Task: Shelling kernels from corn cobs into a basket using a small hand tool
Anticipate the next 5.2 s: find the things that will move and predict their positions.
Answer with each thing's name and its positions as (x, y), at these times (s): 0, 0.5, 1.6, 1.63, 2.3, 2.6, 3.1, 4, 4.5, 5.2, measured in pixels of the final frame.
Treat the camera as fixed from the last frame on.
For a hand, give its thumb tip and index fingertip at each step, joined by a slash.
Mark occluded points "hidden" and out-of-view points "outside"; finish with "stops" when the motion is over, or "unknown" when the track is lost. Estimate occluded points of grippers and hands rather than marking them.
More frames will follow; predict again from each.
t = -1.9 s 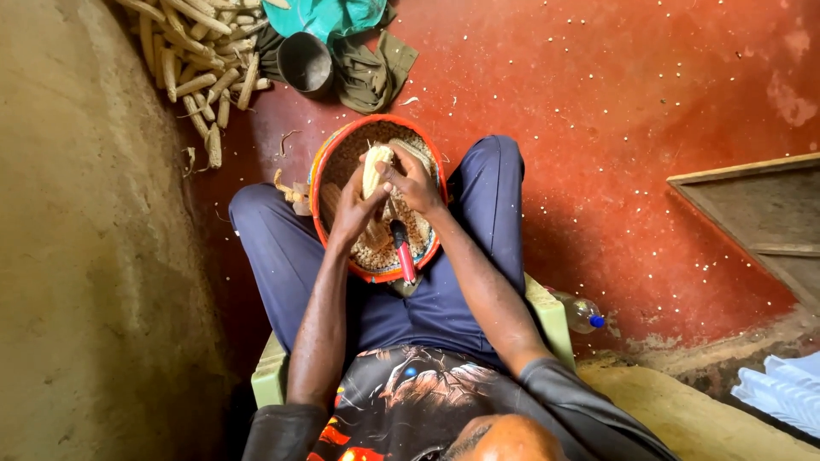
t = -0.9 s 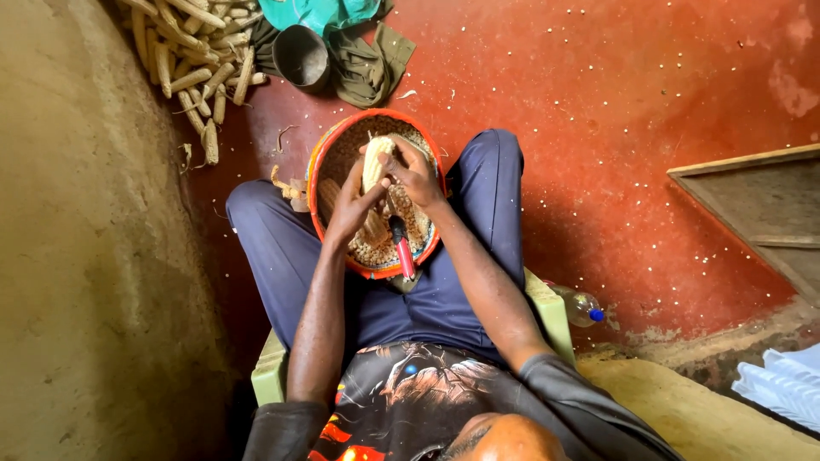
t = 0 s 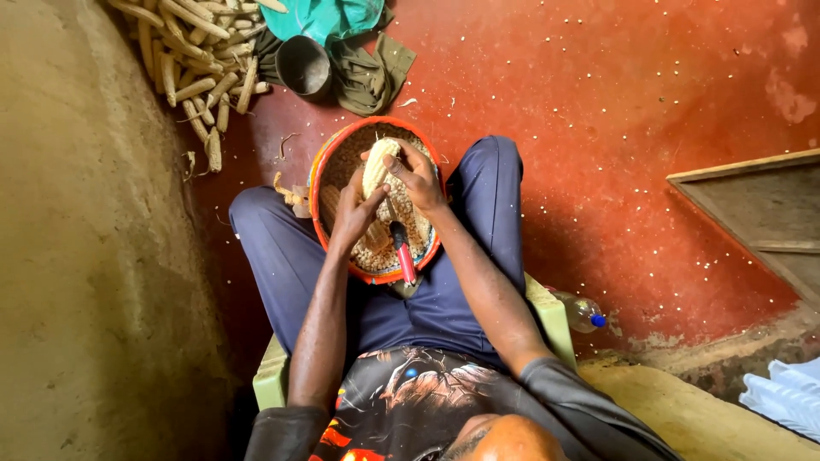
right hand: (378, 158)/(375, 138) (390, 153)/(383, 136) (394, 153)/(386, 137) (391, 156)/(386, 137) (393, 150)/(381, 137) (387, 156)/(380, 137) (397, 148)/(383, 135) (389, 152)/(376, 138) (380, 162)/(371, 145) (371, 168)/(364, 147)

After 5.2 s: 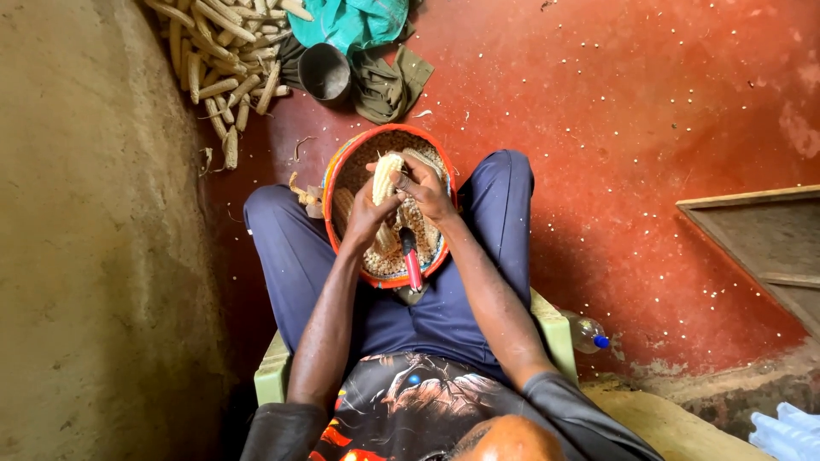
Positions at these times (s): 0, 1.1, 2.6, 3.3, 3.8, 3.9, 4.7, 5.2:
pale corn cob: (386, 178) (384, 185) (378, 191) (372, 191) (368, 179) (364, 181) (359, 185) (362, 188)
left hand: (406, 193)/(396, 189) (400, 195)/(393, 180) (398, 190)/(393, 182) (392, 187)/(390, 187) (380, 178)/(379, 170) (376, 176)/(374, 173) (378, 177)/(368, 182) (372, 179)/(372, 183)
right hand: (387, 172)/(381, 152) (388, 168)/(374, 160) (398, 158)/(379, 159) (396, 160)/(381, 162) (398, 158)/(385, 160) (398, 158)/(384, 161) (411, 149)/(394, 156) (409, 151)/(393, 158)

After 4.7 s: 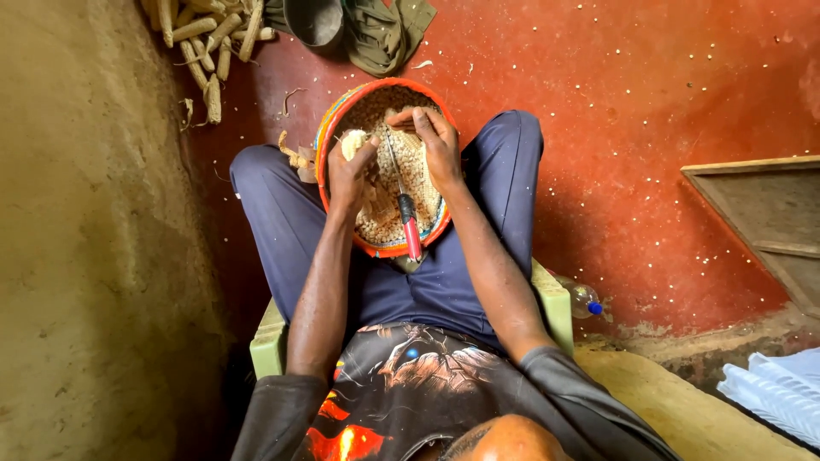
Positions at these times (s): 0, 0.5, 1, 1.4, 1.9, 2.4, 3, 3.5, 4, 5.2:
pale corn cob: (355, 146) (359, 149) (357, 145) (365, 153) (364, 154) (364, 155) (372, 154) (390, 130) (383, 135) (381, 144)
left hand: (376, 137)/(365, 142) (369, 139)/(370, 143) (364, 134)/(367, 134) (380, 146)/(380, 146) (376, 137)/(376, 148) (387, 150)/(371, 130) (363, 128)/(358, 114) (381, 142)/(395, 137) (397, 147)/(391, 147) (405, 151)/(392, 152)
right hand: (414, 107)/(395, 114) (411, 109)/(393, 116) (408, 110)/(393, 118) (398, 116)/(385, 123) (392, 125)/(382, 127) (389, 127)/(380, 126) (372, 157)/(368, 142) (409, 120)/(394, 103) (400, 125)/(388, 109) (389, 126)/(374, 114)

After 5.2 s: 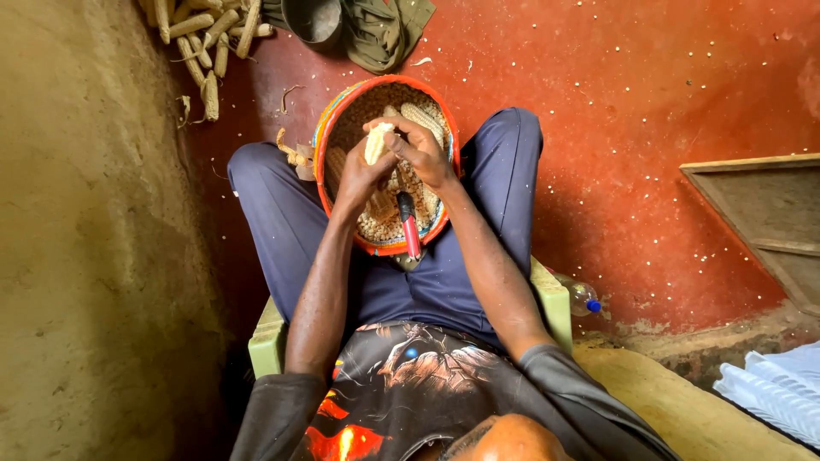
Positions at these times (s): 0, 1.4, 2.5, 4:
pale corn cob: (378, 143) (394, 140) (397, 136) (406, 136)
left hand: (402, 150)/(389, 151) (404, 157)/(398, 143) (406, 155)/(401, 147) (407, 167)/(410, 151)
right hand: (386, 125)/(371, 113) (389, 127)/(388, 110) (394, 127)/(392, 107) (412, 121)/(405, 106)

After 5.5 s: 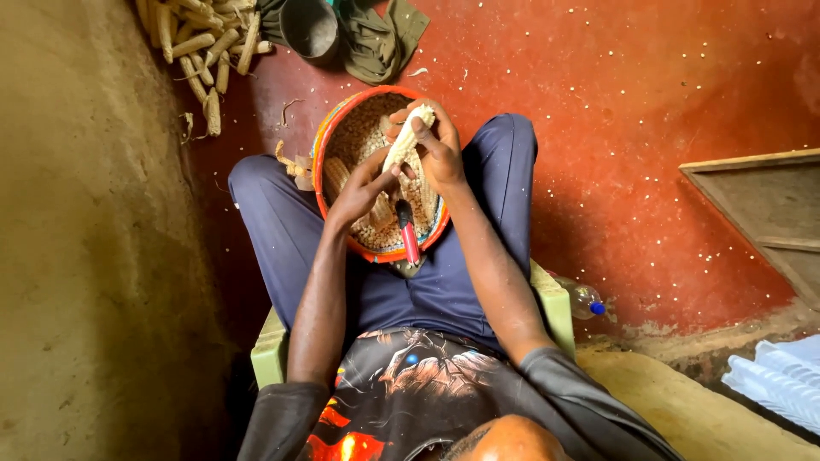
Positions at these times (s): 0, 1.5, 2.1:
pale corn cob: (407, 138) (394, 146) (375, 154)
left hand: (401, 168)/(407, 145) (363, 145)/(386, 147) (360, 139)/(353, 124)
right hand: (414, 122)/(411, 108) (395, 132)/(393, 117) (379, 171)/(382, 153)

